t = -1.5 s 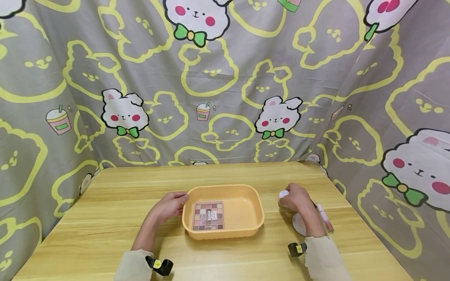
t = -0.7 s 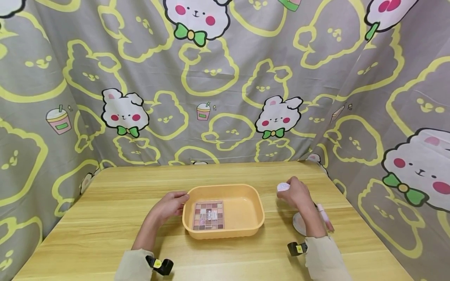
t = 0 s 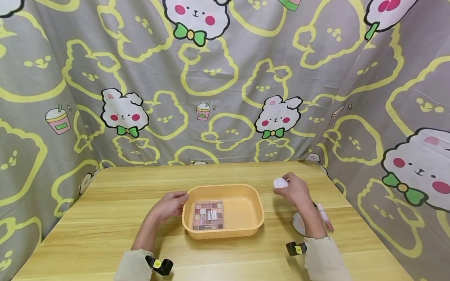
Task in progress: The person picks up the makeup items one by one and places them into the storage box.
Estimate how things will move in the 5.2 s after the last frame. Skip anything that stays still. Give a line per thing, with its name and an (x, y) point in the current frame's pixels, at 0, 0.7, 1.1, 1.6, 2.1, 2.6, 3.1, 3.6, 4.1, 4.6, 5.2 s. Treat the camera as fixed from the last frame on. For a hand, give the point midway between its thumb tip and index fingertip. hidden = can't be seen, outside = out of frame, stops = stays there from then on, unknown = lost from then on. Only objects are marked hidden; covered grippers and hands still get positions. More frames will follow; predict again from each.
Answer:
small round white powder jar: (281, 184) (275, 182) (268, 183) (261, 184) (253, 187) (246, 191) (240, 196) (237, 203) (237, 206) stops
right hand: (281, 186) (275, 183) (268, 183) (261, 184) (252, 188) (245, 193) (239, 200) (236, 208) stops

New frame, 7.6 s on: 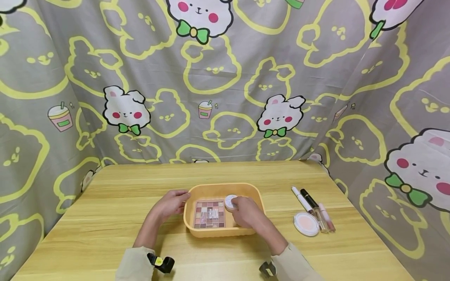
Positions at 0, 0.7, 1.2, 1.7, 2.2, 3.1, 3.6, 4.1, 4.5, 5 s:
right hand: (235, 213) (232, 208) (232, 207) (236, 201) (249, 192) (271, 185) (284, 189) (294, 201) (295, 200) (298, 206)

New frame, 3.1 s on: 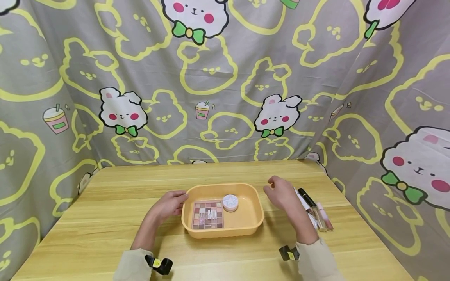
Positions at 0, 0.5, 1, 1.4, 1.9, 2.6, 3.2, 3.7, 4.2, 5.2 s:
round white compact with pink powder: (303, 223) (303, 223) (303, 223) (303, 223) (303, 223) (303, 223) (302, 223) (300, 222) (298, 221) (293, 217)
right hand: (268, 185) (281, 189) (292, 201) (293, 200) (296, 206) (300, 214) (300, 213) (298, 209) unknown

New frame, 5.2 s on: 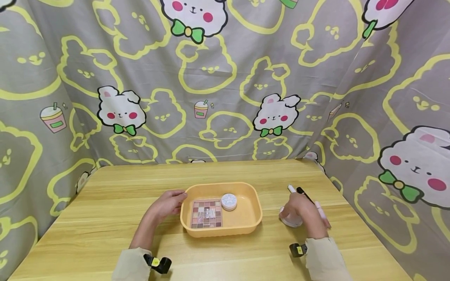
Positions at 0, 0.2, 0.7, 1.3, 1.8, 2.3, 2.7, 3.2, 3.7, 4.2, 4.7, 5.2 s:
round white compact with pink powder: (292, 216) (289, 213) (287, 211) (287, 211) (287, 211) (287, 209) (286, 203) (285, 194) (284, 190) (281, 188) (273, 185) (265, 185)
right hand: (288, 212) (286, 211) (285, 210) (285, 215) (286, 215) (286, 212) (286, 204) (287, 198) (287, 192) (283, 189) (274, 187) (264, 185)

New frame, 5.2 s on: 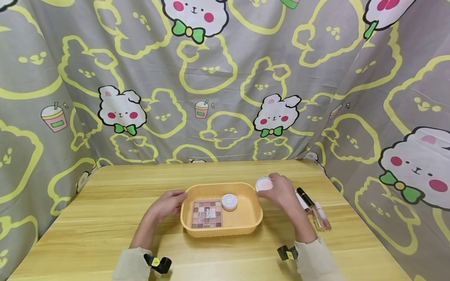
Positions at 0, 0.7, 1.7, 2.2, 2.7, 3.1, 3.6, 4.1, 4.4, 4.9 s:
round white compact with pink powder: (265, 186) (256, 188) (237, 202) (235, 211) (234, 214) (233, 216) stops
right hand: (265, 186) (257, 188) (236, 206) (233, 219) (233, 221) (231, 222) (229, 222) (230, 222) (231, 222) (232, 216)

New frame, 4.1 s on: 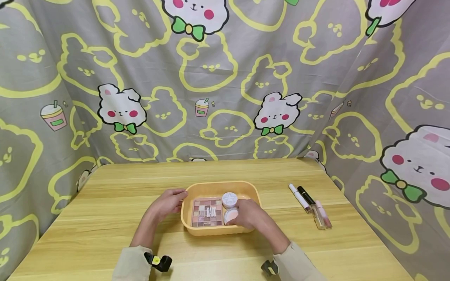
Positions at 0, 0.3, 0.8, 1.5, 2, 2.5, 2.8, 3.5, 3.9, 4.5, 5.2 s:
right hand: (231, 221) (232, 221) (233, 215) (243, 191) (247, 187) (257, 178) (260, 176) (280, 172) (291, 173) (295, 177) (297, 183)

